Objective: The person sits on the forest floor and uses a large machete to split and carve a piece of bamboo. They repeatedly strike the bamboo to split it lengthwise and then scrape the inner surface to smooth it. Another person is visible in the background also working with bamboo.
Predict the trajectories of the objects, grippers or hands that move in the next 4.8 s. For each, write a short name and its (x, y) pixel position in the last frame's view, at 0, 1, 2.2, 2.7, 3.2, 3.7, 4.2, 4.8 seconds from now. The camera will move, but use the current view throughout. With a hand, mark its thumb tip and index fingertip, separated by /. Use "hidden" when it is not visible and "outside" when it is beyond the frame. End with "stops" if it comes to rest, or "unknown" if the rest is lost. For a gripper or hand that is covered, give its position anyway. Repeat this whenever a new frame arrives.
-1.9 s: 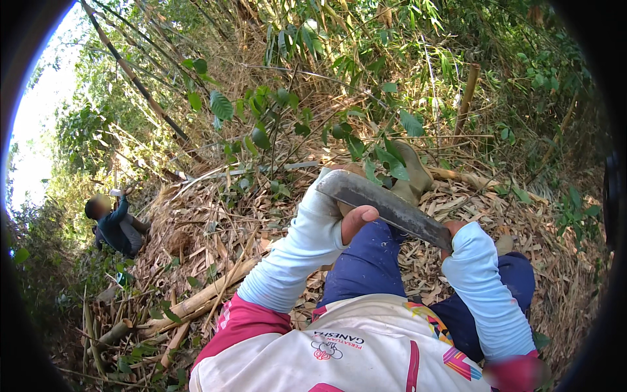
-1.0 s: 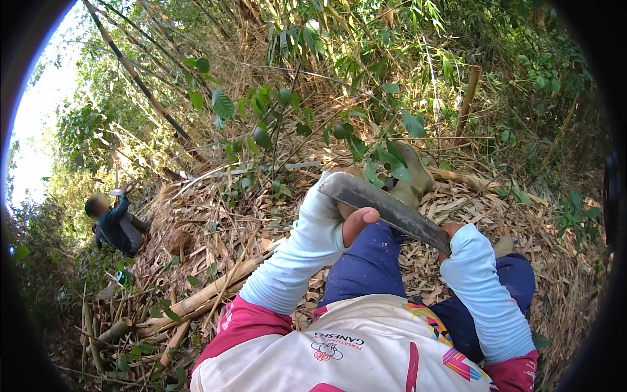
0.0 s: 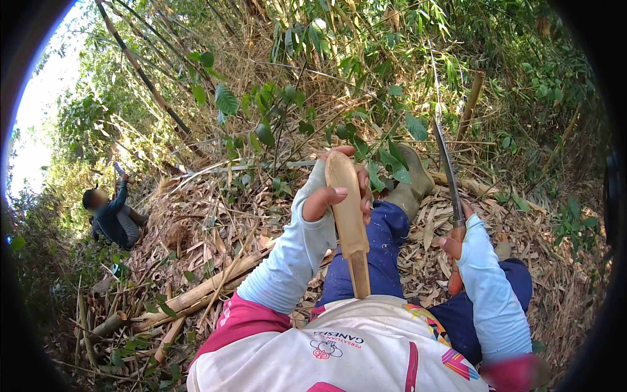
large dark machete: (451, 178) (449, 175) (437, 180) (435, 175) (434, 180) (426, 184) (424, 184) (421, 186)
carved bamboo piece: (350, 221) (363, 228) (335, 222) (343, 223) (345, 225) (340, 226) (342, 224) (349, 227)
left hand: (344, 193)/(354, 149) (350, 194)/(376, 179) (295, 157)/(332, 158) (310, 175)/(352, 167) (314, 184)/(357, 172) (309, 187)/(351, 170) (313, 186)/(354, 170) (326, 206)/(368, 191)
right hand: (444, 241)/(457, 199) (447, 240)/(458, 204) (439, 244)/(449, 213) (437, 245)/(449, 212) (435, 246)/(445, 212) (430, 249)/(443, 217) stops

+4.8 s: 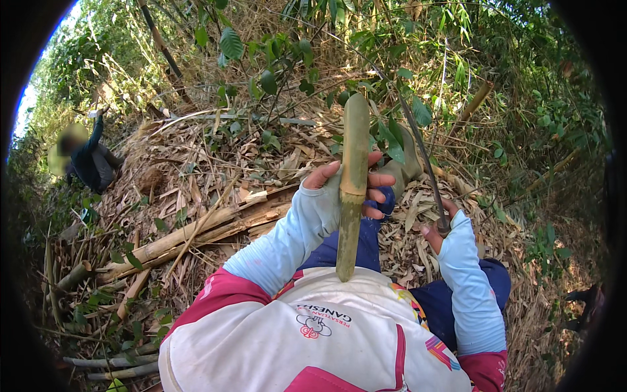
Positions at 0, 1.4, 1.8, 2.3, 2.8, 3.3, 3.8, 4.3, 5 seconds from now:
large dark machete: (427, 165) (383, 228) (380, 234) (381, 239) (380, 233) (378, 237) stops
carved bamboo piece: (353, 188) (452, 197) (447, 204) stops
left hand: (334, 160)/(377, 156) (447, 259)/(448, 204) (446, 259)/(444, 212) (444, 259)/(435, 211) (434, 258)/(428, 210) (436, 262)/(428, 209) (433, 259)/(426, 210) (439, 258)/(435, 208) (449, 254)/(423, 202)
right hand: (424, 229)/(440, 201) (452, 237)/(451, 209) (448, 239)/(448, 212) (447, 244)/(447, 217) (444, 240)/(447, 212) (441, 245)/(444, 214) (441, 241)/(444, 212) (438, 243)/(441, 212) (437, 245)/(439, 215)

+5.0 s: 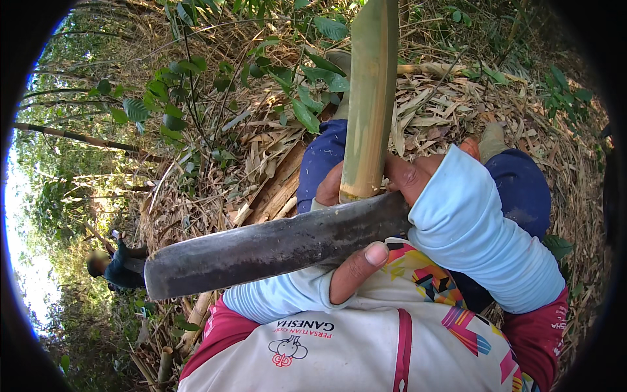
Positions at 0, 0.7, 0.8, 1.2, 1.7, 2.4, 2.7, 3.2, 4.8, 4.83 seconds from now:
large dark machete: (294, 244) (290, 237) (291, 236) (291, 247) (293, 246) (291, 247) (291, 249) (288, 232) (288, 246) (288, 246)
left hand: (391, 243)/(345, 155) (387, 240)/(341, 167) (388, 242)/(347, 166) (386, 249)/(351, 156) (385, 248)/(358, 164) (389, 254)/(360, 162) (386, 250)/(357, 164) (380, 240)/(352, 171) (394, 252)/(356, 167) (394, 253)/(356, 166)
right hand: (400, 200)/(380, 158) (396, 200)/(379, 155) (398, 199)/(381, 154) (394, 203)/(375, 164) (396, 200)/(381, 159) (388, 205)/(377, 161) (399, 204)/(380, 158) (398, 198)/(384, 156) (401, 206)/(386, 173) (401, 205)/(386, 172)

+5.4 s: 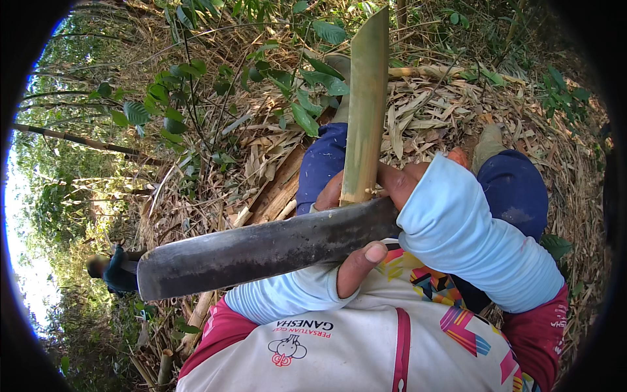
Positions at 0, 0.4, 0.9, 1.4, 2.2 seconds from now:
left hand: (389, 249)/(347, 170) (382, 262)/(343, 172) (391, 253)/(353, 173) (383, 243)/(354, 175) (394, 254)/(352, 169)

